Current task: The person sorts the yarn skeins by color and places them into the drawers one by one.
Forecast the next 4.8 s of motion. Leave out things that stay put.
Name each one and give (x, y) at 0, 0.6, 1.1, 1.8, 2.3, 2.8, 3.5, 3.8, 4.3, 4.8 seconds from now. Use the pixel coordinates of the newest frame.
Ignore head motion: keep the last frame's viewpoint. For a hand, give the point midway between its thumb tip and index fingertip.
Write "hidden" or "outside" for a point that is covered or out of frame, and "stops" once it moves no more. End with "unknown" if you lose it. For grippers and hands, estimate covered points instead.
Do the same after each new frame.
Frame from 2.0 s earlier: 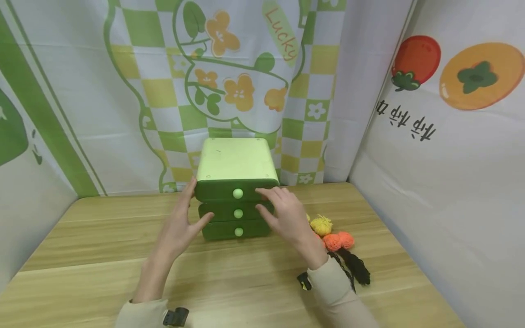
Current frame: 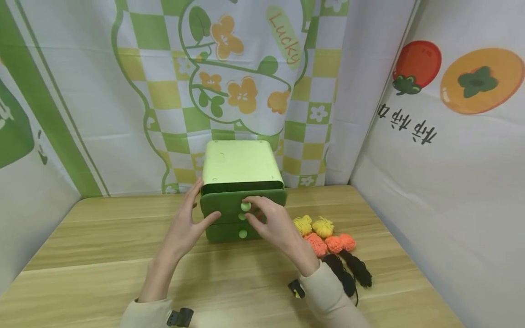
thick black yarn skein: (340, 273) (340, 273) (340, 273) (340, 273) (340, 273) (340, 273) (340, 273) (340, 273) (328, 278) (327, 280)
right hand: (238, 207) (240, 218) (242, 219) (253, 223) (275, 232) (302, 245) (317, 259) (319, 267) (319, 272) (319, 274)

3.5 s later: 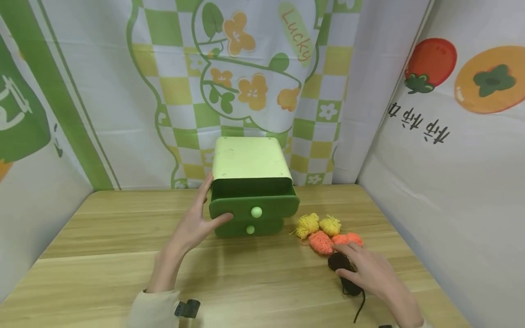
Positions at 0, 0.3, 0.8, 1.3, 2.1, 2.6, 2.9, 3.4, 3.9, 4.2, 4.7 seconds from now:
thick black yarn skein: (345, 272) (345, 272) (343, 272) (343, 273) (339, 258) (331, 239) (324, 225) (314, 202) (300, 184) (282, 174) (252, 172)
right hand: (325, 257) (327, 264) (327, 270) (326, 271) (324, 257) (320, 238) (313, 224) (303, 204) (291, 187) (274, 178) (244, 177)

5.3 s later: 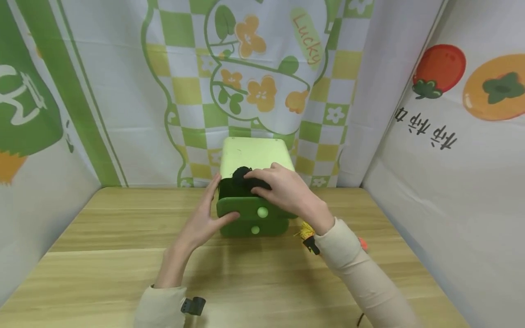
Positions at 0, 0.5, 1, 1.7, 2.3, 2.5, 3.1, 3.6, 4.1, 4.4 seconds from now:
thick black yarn skein: (249, 180) (237, 185) (235, 187) (239, 193) hidden hidden hidden hidden hidden hidden
right hand: (242, 185) (238, 187) (238, 190) (256, 190) (305, 205) (317, 212) (329, 227) (346, 243) (350, 257) (351, 264)

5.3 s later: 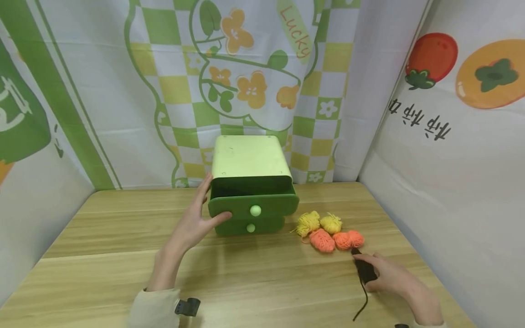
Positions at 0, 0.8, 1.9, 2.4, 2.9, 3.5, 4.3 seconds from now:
black yarn skein with loose tail: (365, 270) (360, 264) (342, 235) (333, 217) (322, 199) (305, 185) (280, 180)
right hand: (350, 270) (346, 264) (334, 237) (328, 220) (316, 203) (299, 190) (273, 184)

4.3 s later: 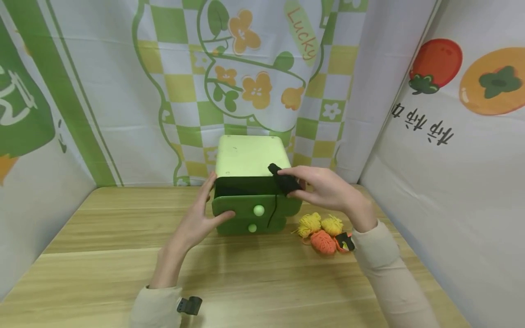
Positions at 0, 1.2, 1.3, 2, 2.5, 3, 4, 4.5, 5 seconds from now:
black yarn skein with loose tail: (285, 180) (279, 189) (279, 189) hidden hidden hidden hidden hidden hidden
right hand: (277, 184) (273, 187) (273, 187) (266, 200) (265, 197) (270, 185) (273, 181) (263, 203) (254, 214)

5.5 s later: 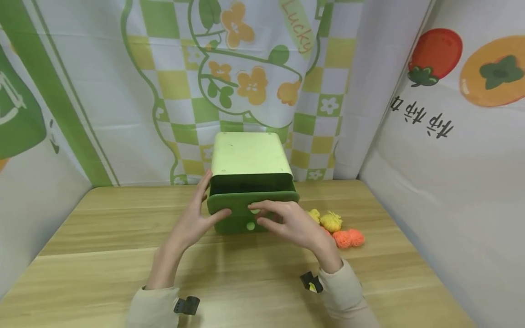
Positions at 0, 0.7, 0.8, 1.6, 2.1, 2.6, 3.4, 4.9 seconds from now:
dark green top drawer: (253, 200) (254, 196) (253, 194) (253, 189) (253, 184) stops
right hand: (246, 214) (246, 208) (246, 208) (245, 202) (244, 201) (244, 201) (243, 208) (242, 213)

